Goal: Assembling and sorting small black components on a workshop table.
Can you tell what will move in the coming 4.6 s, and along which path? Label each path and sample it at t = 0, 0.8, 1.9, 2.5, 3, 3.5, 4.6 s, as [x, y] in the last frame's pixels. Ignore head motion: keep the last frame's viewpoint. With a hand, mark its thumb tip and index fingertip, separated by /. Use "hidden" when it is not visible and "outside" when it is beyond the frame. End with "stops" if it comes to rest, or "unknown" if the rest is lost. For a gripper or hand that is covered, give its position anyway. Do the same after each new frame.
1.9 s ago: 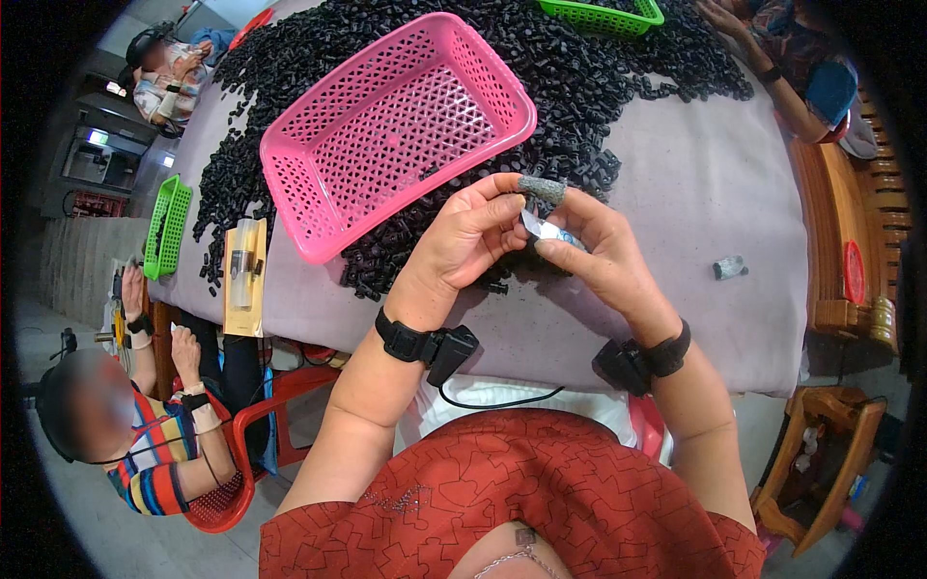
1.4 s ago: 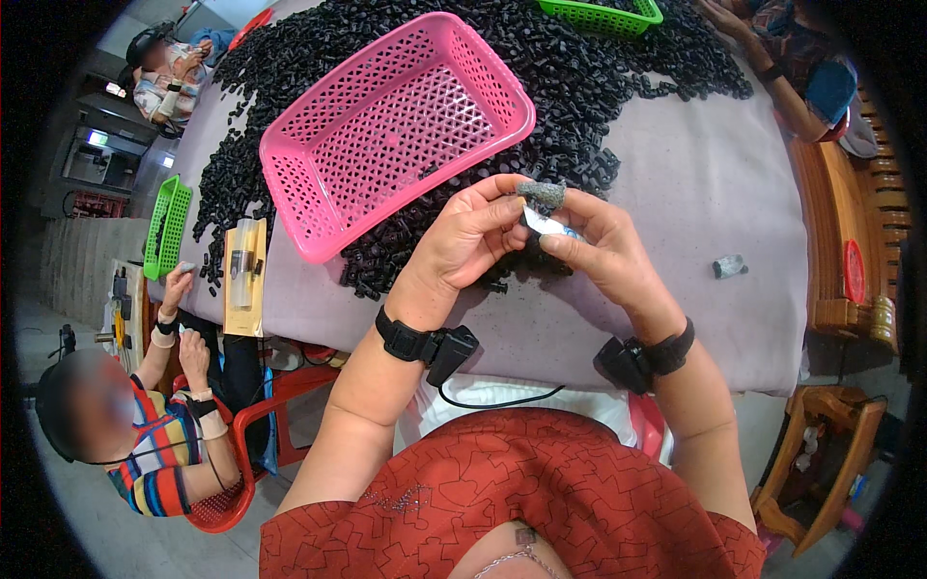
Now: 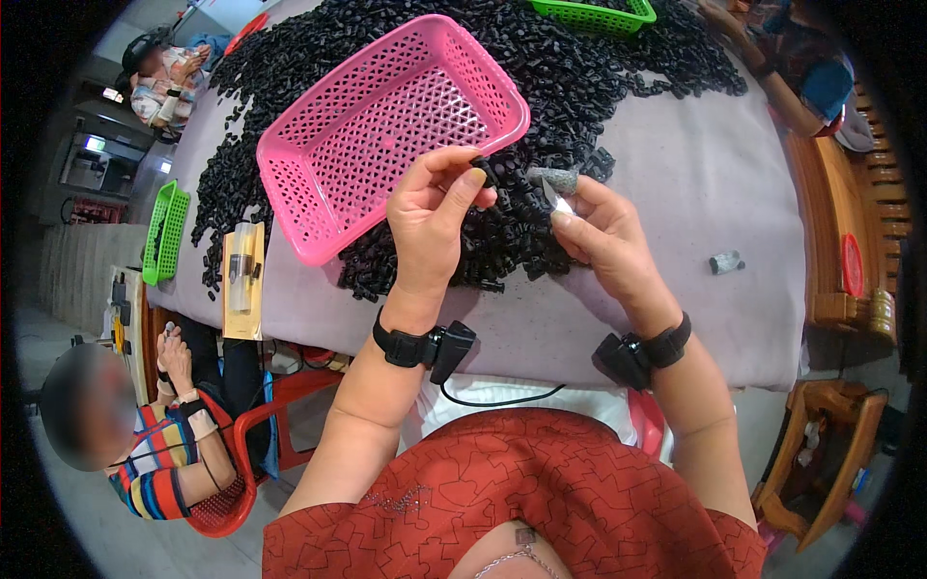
small trimming knife: [559, 204] [558, 206] [555, 209] [541, 233] stops
small black plastic component: [481, 168] [443, 154] stops
small black plastic component: hidden hidden [520, 191] [527, 202] stops
left hand: [480, 175]/[477, 153] [502, 187]/[509, 171] [511, 191]/[522, 191] [512, 194]/[530, 201] stops
right hand: [554, 214]/[540, 184] [553, 215]/[540, 198] [549, 218]/[537, 186] [538, 243]/[525, 192] stops

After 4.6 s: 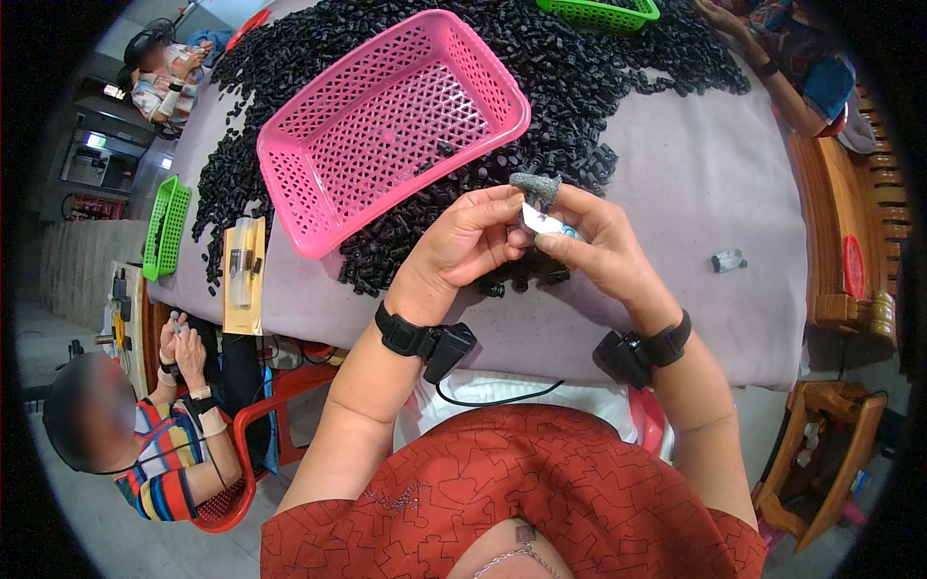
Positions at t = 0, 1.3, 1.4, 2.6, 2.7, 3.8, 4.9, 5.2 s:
small trimming knife: [546, 223] [558, 206] [559, 206] [560, 203] [559, 203] [544, 221] [548, 216] [553, 216]
left hand: [515, 194]/[536, 198] [532, 217]/[545, 205] [533, 218]/[545, 207] [520, 195]/[535, 181] [518, 193]/[534, 181] [514, 190]/[536, 169] stops
right hand: [542, 235]/[525, 190] [555, 219]/[538, 185] [556, 218]/[538, 186] [555, 213]/[543, 183] [554, 216]/[541, 182] [541, 234]/[524, 191] [543, 229]/[526, 195] [547, 228]/[528, 194]

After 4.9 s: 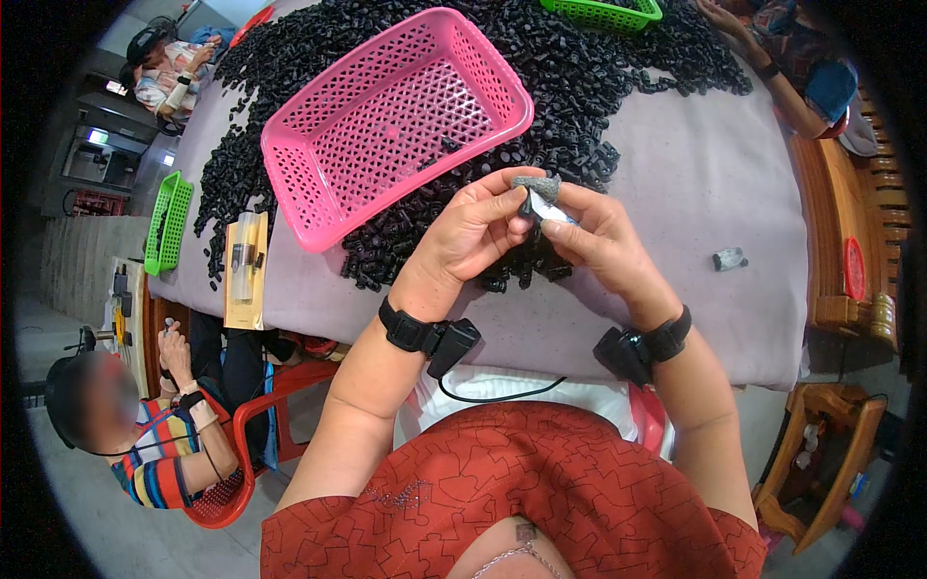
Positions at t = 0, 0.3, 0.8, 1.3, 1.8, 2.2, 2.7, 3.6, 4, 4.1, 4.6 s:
small trimming knife: [549, 211] [554, 211] [560, 200] [562, 198] [561, 197] [561, 198] [561, 198] [562, 197] [542, 222] stops
small black plastic component: [527, 204] [531, 203] [401, 120] [438, 148] stops
left hand: [517, 188]/[538, 170] [520, 186]/[534, 166] [420, 138]/[402, 116] [513, 191]/[518, 169] [503, 200]/[509, 171] [498, 197]/[504, 172] [495, 200]/[513, 176] [518, 190]/[524, 174] [512, 182]/[527, 165] [515, 182]/[530, 166] [518, 183]/[536, 168]
right hand: [545, 225]/[527, 191] [548, 223]/[529, 190] [554, 209]/[538, 189] stops

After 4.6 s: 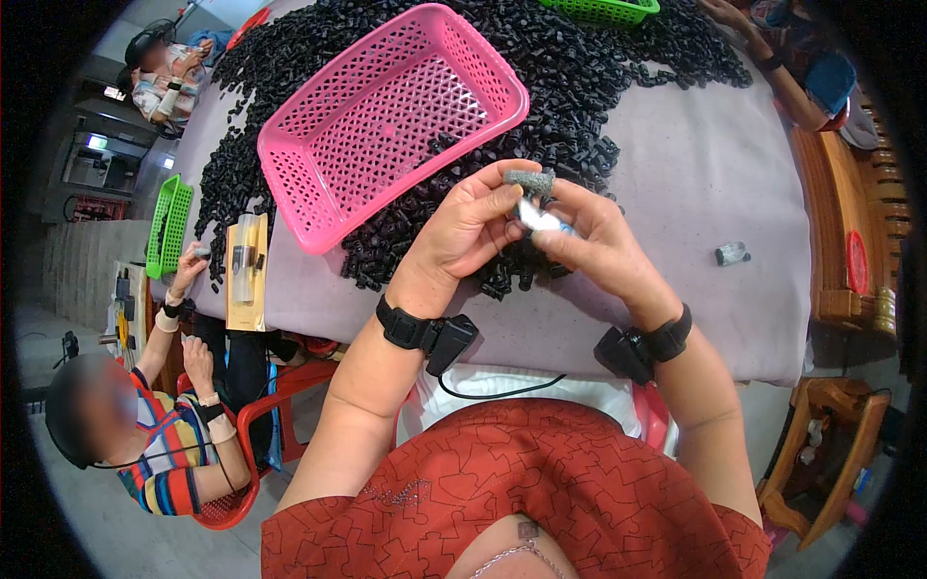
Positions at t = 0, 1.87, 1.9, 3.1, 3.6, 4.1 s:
small trimming knife: [542, 220] [558, 201] [556, 201] [548, 209] [541, 220] [545, 210]
right hand: [540, 229]/[522, 185] [554, 211]/[534, 184] [552, 213]/[533, 184] [546, 225]/[531, 174] [537, 235]/[522, 181] [542, 227]/[524, 185]

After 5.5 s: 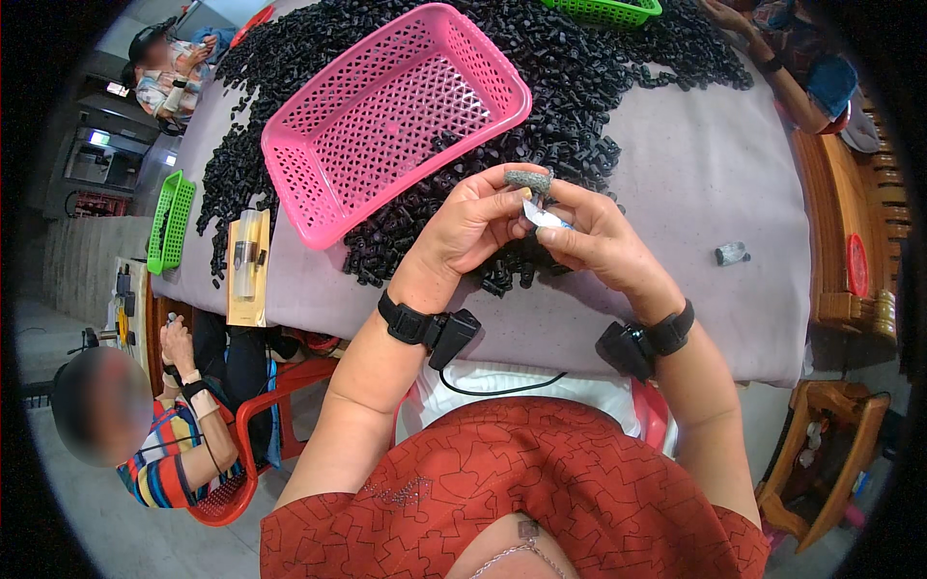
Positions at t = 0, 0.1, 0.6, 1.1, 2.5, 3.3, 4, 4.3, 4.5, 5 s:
small trimming knife: [545, 217] [547, 217] [551, 207] [559, 211] [570, 183] [566, 185] [542, 211] stops
small black plastic component: hidden hidden hidden hidden hidden [528, 178] [528, 186] [529, 187] [529, 188] [527, 199]
left hand: [520, 190]/[540, 169] [521, 191]/[541, 169] [528, 190]/[546, 174] [520, 182]/[536, 163] [518, 217]/[509, 199] [519, 180]/[523, 168] [512, 176]/[525, 163] [514, 177]/[528, 162] [515, 177]/[528, 162] [516, 185]/[534, 166]
right hand: [541, 226]/[520, 191] [543, 225]/[521, 191] [547, 217]/[526, 192] [557, 224]/[529, 175] [565, 189]/[560, 191] [562, 194]/[553, 192] [543, 220]/[530, 175] [541, 224]/[526, 176] [542, 225]/[526, 176] [545, 214]/[528, 184]

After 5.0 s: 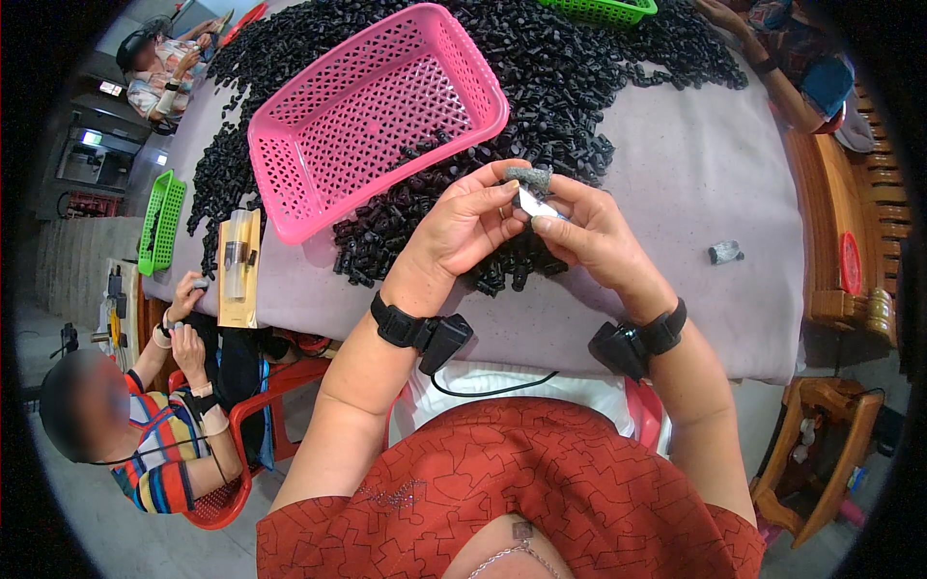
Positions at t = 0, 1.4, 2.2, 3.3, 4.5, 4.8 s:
small trimming knife: [539, 207] [537, 215] [540, 208] [541, 200] [558, 185] [556, 186]
left hand: [507, 184]/[526, 166] [511, 189]/[529, 168] [515, 190]/[532, 171] [535, 208]/[540, 168] [518, 188]/[528, 159] [510, 186]/[522, 158]
right hand: [537, 214]/[520, 184] [536, 226]/[514, 188] [538, 222]/[516, 195] [540, 206]/[521, 194] [553, 192]/[536, 182] [551, 193]/[536, 187]

